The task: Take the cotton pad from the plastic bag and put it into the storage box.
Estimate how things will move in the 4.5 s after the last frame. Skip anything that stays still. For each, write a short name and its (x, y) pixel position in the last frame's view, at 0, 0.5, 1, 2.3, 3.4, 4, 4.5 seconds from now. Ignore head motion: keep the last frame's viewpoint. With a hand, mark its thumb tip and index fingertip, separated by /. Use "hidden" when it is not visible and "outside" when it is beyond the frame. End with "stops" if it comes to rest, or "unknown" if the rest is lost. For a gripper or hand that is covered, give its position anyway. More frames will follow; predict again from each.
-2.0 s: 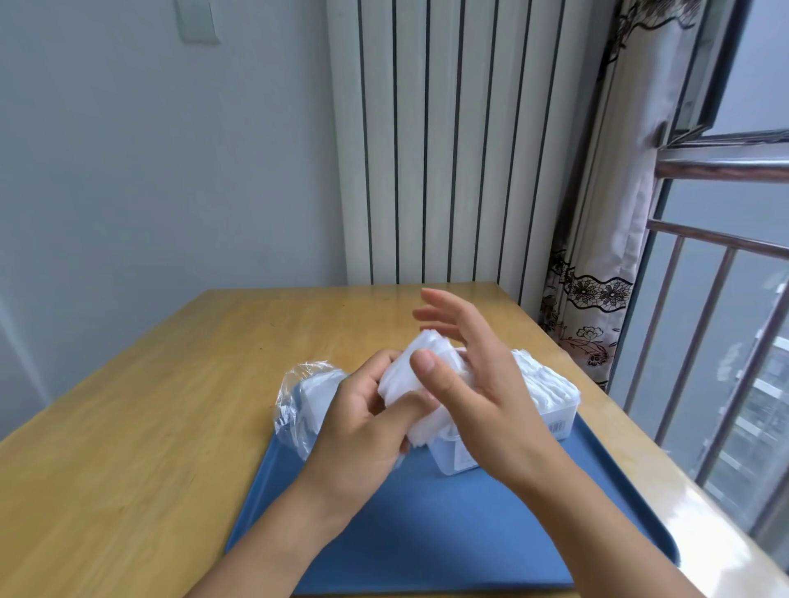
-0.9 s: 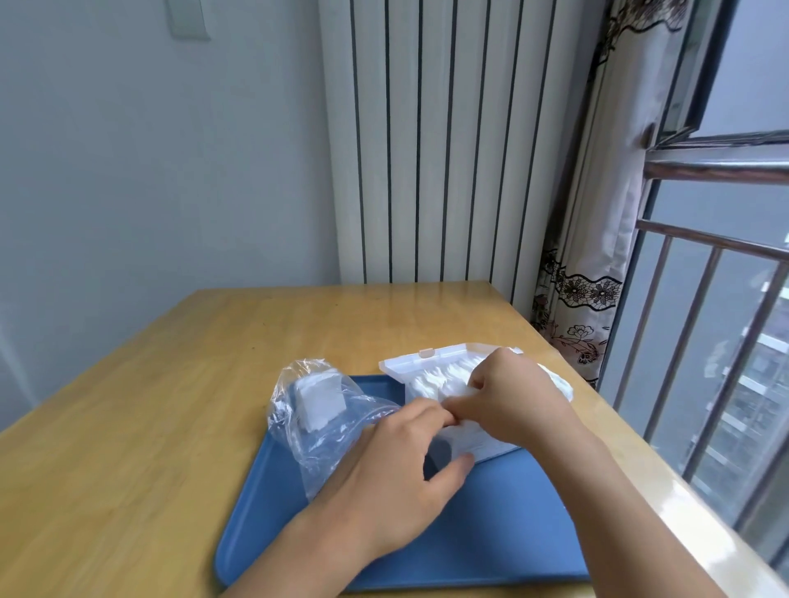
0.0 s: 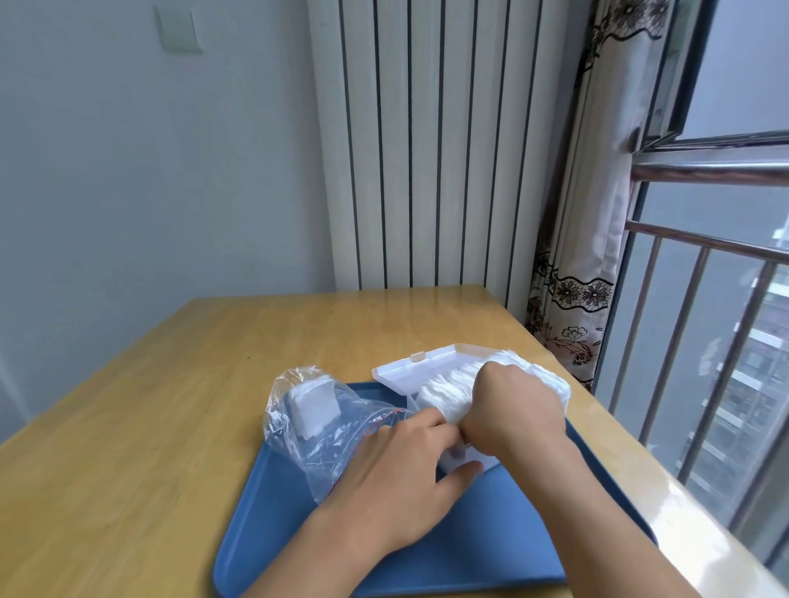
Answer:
stack of white cotton pads: (313, 406) (313, 406) (313, 406) (313, 406) (362, 426) (462, 370) (455, 393)
clear plastic zip bag: (324, 429) (324, 429) (324, 429) (340, 439) (347, 422) (295, 426) (295, 426)
white plastic storage box with hinged lid: (481, 409) (481, 422) (488, 404) (473, 424) (473, 424) (473, 424) (491, 432)
left hand: (481, 460)/(460, 453) (484, 472)/(471, 436) (464, 469)/(472, 450) (304, 375)/(299, 406) (326, 383)/(350, 392) (320, 352)/(300, 332) (453, 459)/(448, 429)
right hand: (471, 428)/(485, 403) (457, 375)/(467, 396) (407, 402)/(487, 440) (400, 458)/(349, 438) (402, 444)/(379, 432) (454, 370)/(452, 360) (443, 409)/(471, 401)

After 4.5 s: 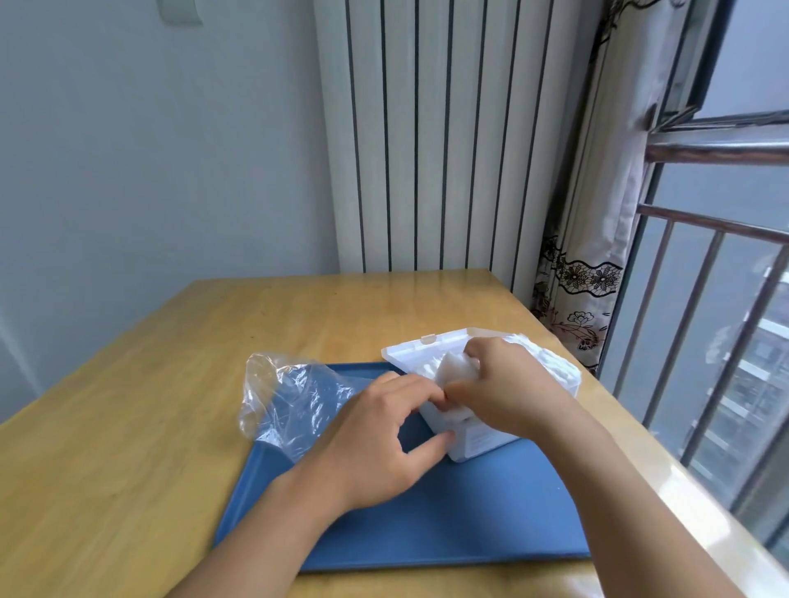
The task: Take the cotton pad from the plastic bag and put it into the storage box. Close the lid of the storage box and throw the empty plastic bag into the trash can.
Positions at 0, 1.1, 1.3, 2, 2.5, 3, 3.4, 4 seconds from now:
white plastic storage box with hinged lid: (491, 407) (495, 403) (496, 402) (472, 418) (472, 412) (438, 407) (431, 406) (422, 401)
left hand: (453, 437)/(449, 408) (455, 442)/(443, 399) (453, 442)/(445, 398) (424, 406)/(428, 400) (442, 394)/(425, 399) (434, 374)/(420, 340) (429, 382)/(416, 340) (421, 383)/(396, 339)
right hand: (444, 388)/(472, 380) (439, 396)/(490, 407) (435, 402)/(482, 407) (446, 373)/(436, 381) (466, 353)/(468, 329) (454, 370)/(446, 372) (418, 381)/(418, 347) (408, 377)/(406, 370)

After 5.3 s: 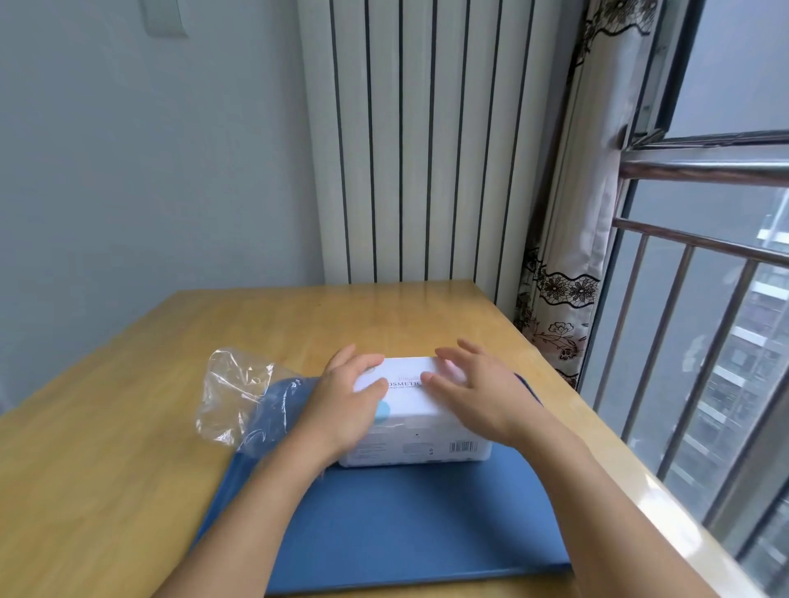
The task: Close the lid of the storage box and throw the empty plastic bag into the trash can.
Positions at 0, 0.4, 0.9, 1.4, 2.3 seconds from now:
clear plastic zip bag: (253, 403) (253, 403) (253, 403) (377, 366) outside
white plastic storage box with hinged lid: (412, 414) (406, 409) (397, 398) (413, 407) hidden
left hand: (379, 375)/(386, 354) (386, 376)/(391, 351) (326, 366)/(310, 331) (371, 317)/(374, 322) outside
right hand: (426, 371)/(434, 354) (418, 374)/(409, 348) (387, 378)/(382, 369) (390, 349)/(410, 307) outside

